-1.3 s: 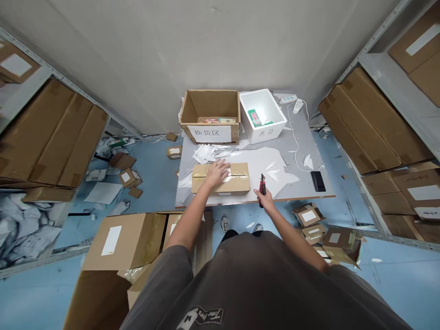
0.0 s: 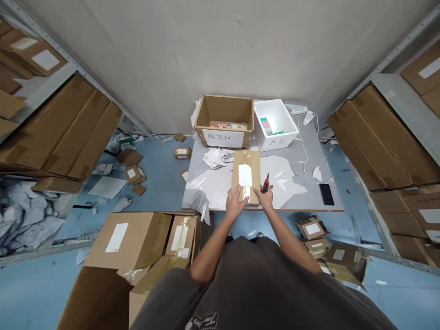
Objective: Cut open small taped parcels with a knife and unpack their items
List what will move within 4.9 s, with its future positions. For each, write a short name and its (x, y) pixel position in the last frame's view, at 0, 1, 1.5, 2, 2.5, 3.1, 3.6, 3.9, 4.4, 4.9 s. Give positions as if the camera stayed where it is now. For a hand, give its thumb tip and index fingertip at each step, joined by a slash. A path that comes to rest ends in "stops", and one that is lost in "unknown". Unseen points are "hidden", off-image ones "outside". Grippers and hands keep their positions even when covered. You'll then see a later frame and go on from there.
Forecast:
small taped cardboard parcel: (246, 178) (236, 182) (236, 178) (225, 180) (226, 182) (231, 184) (229, 183) (228, 182) (230, 181) (232, 180)
red and black utility knife: (265, 185) (261, 187) (263, 191) (246, 190) (239, 180) (219, 163) (219, 168) (227, 177) (246, 198) (256, 194)
left hand: (247, 198)/(238, 186) (230, 201)/(223, 194) (220, 198)/(226, 197) unknown
right hand: (254, 188)/(259, 188) (255, 192)/(260, 193) (253, 193)/(256, 193) (236, 195)/(239, 195) (233, 179)/(234, 181) (220, 167)/(221, 165) (222, 173)/(223, 170) (229, 183)/(230, 180) (253, 203)/(251, 201) unknown

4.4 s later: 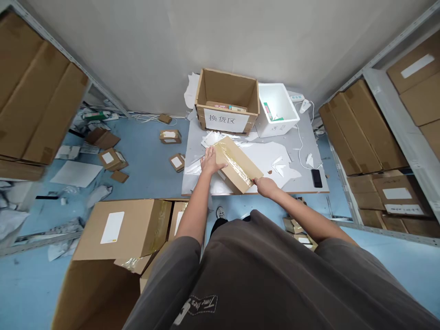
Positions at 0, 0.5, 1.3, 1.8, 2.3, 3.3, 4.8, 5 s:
red and black utility knife: (254, 182) (263, 178) (276, 171) (269, 171) (265, 165) hidden (276, 177) (274, 176)

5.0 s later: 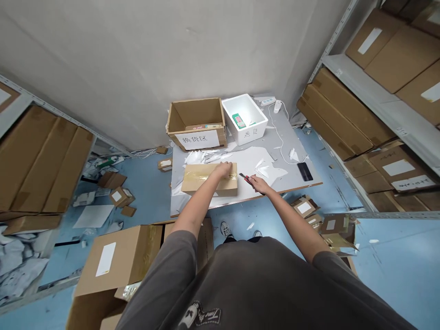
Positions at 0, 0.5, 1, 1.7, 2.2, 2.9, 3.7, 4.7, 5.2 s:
small taped cardboard parcel: (210, 179) (210, 179) (210, 180) (209, 180) (210, 179) (228, 178) (222, 176) (213, 180) (213, 180)
red and black utility knife: (248, 180) (247, 178) (245, 178) (245, 173) (233, 183) (242, 156) (238, 171) (239, 163) (249, 175)
left hand: (226, 179)/(231, 168) (228, 176)/(228, 167) (228, 175)/(229, 170) (228, 175)/(228, 171) (216, 177)/(214, 165) (224, 185)/(218, 176) (220, 194)/(228, 182) (233, 190)/(231, 173) (232, 192)/(231, 174)
right hand: (248, 178)/(249, 183) (245, 180)/(245, 177) (246, 180)/(245, 177) (246, 175)/(245, 172) (232, 185)/(236, 182) (240, 158)/(244, 158) (233, 175)/(241, 174) (235, 167)/(241, 166) (250, 177)/(250, 178)

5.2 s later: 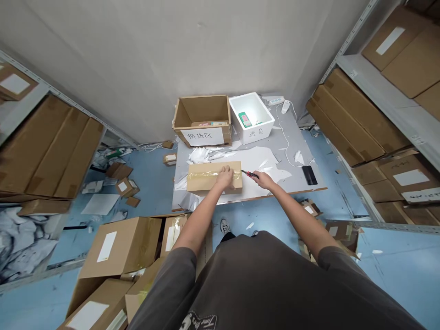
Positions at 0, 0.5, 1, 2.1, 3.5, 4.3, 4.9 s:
red and black utility knife: (251, 175) (250, 173) (253, 184) hidden (247, 171) (272, 180) (270, 183)
left hand: (233, 191)/(233, 173) (233, 192)/(233, 173) (233, 189)/(233, 171) (226, 178)/(233, 163) (226, 175)/(230, 170) (228, 175)/(228, 169) (211, 176)/(206, 166)

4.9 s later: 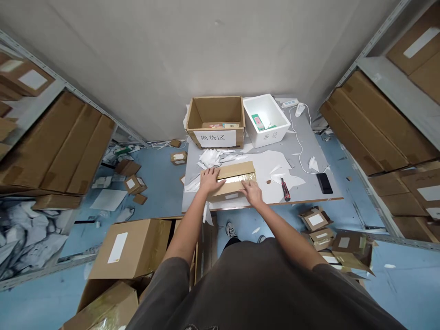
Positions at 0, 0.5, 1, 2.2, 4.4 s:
small taped cardboard parcel: (230, 182) (231, 179) (223, 177) (226, 181) (230, 181)
left hand: (224, 180)/(220, 169) (228, 190)/(217, 181) (205, 187)/(202, 175) (231, 207)/(225, 206) (227, 210)/(225, 206)
right hand: (239, 190)/(241, 181) (232, 173)/(238, 163) (227, 186)/(237, 173) (239, 183)/(245, 170) (219, 198)/(218, 185)

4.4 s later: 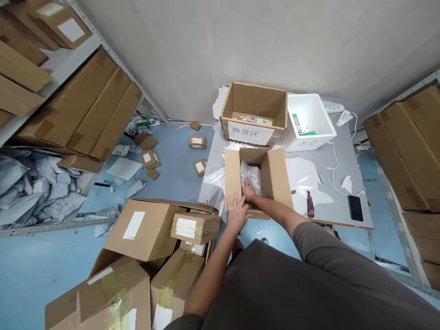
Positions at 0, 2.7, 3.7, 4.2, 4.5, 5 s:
small taped cardboard parcel: (256, 182) (242, 181) stops
book with colourful illustrated cover: (251, 179) (280, 185) (283, 186) (299, 177) (312, 172) (311, 164)
left hand: (250, 215)/(249, 210) (270, 190)/(270, 194) (279, 200)/(275, 191) (293, 185)/(289, 183) (305, 183)/(295, 175) (323, 185)/(310, 168)
right hand: (239, 198)/(240, 183) (287, 194)/(291, 194) (291, 192)/(292, 192) (313, 191)/(310, 183) (326, 191)/(323, 180) (320, 197)/(323, 177)

